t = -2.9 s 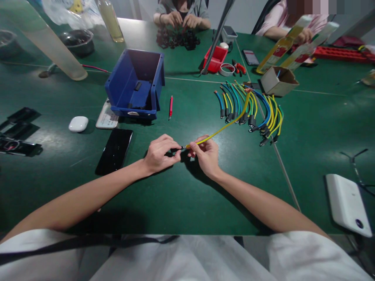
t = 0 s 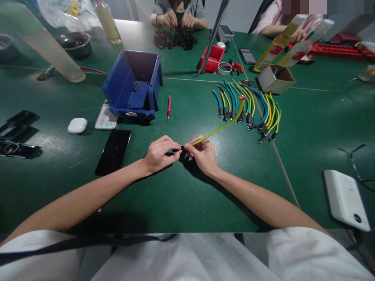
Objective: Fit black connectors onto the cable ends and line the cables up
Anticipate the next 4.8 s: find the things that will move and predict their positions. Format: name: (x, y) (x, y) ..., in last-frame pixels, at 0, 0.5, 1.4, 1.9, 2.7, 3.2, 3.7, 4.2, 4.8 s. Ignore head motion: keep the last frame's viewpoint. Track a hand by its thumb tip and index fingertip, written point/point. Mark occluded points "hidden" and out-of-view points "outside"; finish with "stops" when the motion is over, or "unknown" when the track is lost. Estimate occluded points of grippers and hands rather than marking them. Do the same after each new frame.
black connector sleeve: (177, 149) (178, 147) (182, 143) stops
left hand: (180, 152)/(182, 150) (180, 151)/(182, 147) (178, 147)/(180, 143) (178, 147)/(180, 143) stops
right hand: (184, 145)/(189, 147) (190, 140)/(194, 142) (191, 139)/(195, 140) (191, 139)/(194, 141) (190, 139)/(193, 141) (190, 139)/(193, 141) (189, 139)/(193, 141) (190, 139)/(193, 141) (190, 139)/(193, 133)

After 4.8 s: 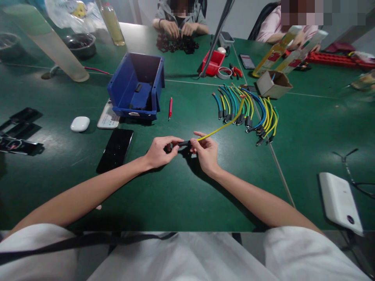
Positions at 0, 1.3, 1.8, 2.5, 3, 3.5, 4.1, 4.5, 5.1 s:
yellow cable: (219, 129) (207, 118) (205, 117) (209, 115) (210, 113) (210, 110) (213, 104) (209, 102) (211, 99)
black connector sleeve: (184, 143) (187, 143) (186, 144) (189, 141) (191, 136) (197, 130) (204, 127) (206, 124) hidden
left hand: (178, 148)/(184, 142) (185, 148)/(184, 145) (184, 149)/(184, 146) (182, 150)/(179, 149) (190, 161)/(184, 161) (190, 161)/(188, 169) (190, 162)/(185, 172) stops
right hand: (191, 140)/(193, 133) (192, 135)/(200, 119) (188, 138)/(200, 120) (193, 133)/(206, 116) (195, 129)/(207, 114) (199, 125)/(209, 111) (204, 123)/(212, 111) (207, 119)/(211, 108) (212, 116)/(215, 111)

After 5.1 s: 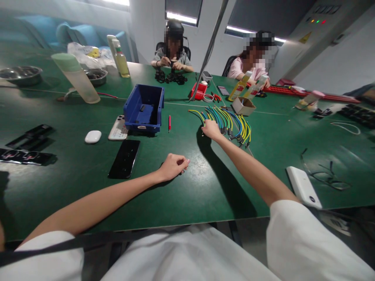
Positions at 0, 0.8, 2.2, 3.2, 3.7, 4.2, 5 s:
left hand: (190, 161)/(186, 170) (190, 162)/(186, 171) (191, 161)/(188, 168) (147, 149)/(134, 143) (143, 148)/(127, 143) (152, 120)/(150, 115) (151, 122)/(150, 121)
right hand: (203, 128)/(204, 125) (205, 128)/(206, 129) (184, 138)/(181, 139) (183, 137)/(180, 139) (179, 136)/(177, 134) (169, 123)/(174, 122) (170, 122)/(173, 123)

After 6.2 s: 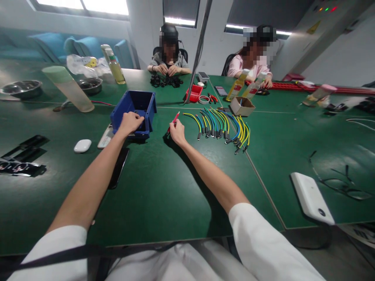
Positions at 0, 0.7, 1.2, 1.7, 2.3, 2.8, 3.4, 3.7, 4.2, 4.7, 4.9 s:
short red cable: (175, 121) (186, 132) (189, 138) (190, 140) (191, 141) (192, 141) (193, 139) (193, 141) (191, 143) stops
black connector sleeve: hidden hidden hidden hidden (148, 128) (167, 144) (169, 150) stops
left hand: (143, 118)/(141, 123) (141, 122)/(143, 118) (143, 122)/(144, 123) (142, 116)/(141, 116) (150, 126)/(149, 126) (170, 146)/(168, 146) (173, 152)/(173, 148) stops
right hand: (172, 123)/(170, 125) (184, 134)/(184, 136) (187, 140)/(188, 142) (187, 141)/(189, 143) (188, 142)/(190, 138) (190, 138)/(193, 139) (192, 137)/(195, 139) (192, 139)/(195, 140) (190, 141)/(193, 143) stops

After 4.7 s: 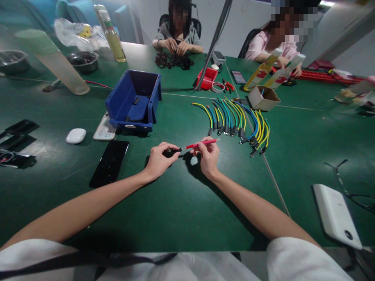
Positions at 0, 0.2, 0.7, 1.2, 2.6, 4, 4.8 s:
short red cable: (201, 144) (201, 145) (200, 144) (200, 145) (197, 145) (192, 146) (190, 144)
right hand: (199, 142)/(202, 142) (199, 142)/(202, 143) (198, 143)/(201, 143) (197, 143)/(201, 144) (195, 143)/(198, 145) (191, 145)/(193, 146) (192, 144)/(193, 144)

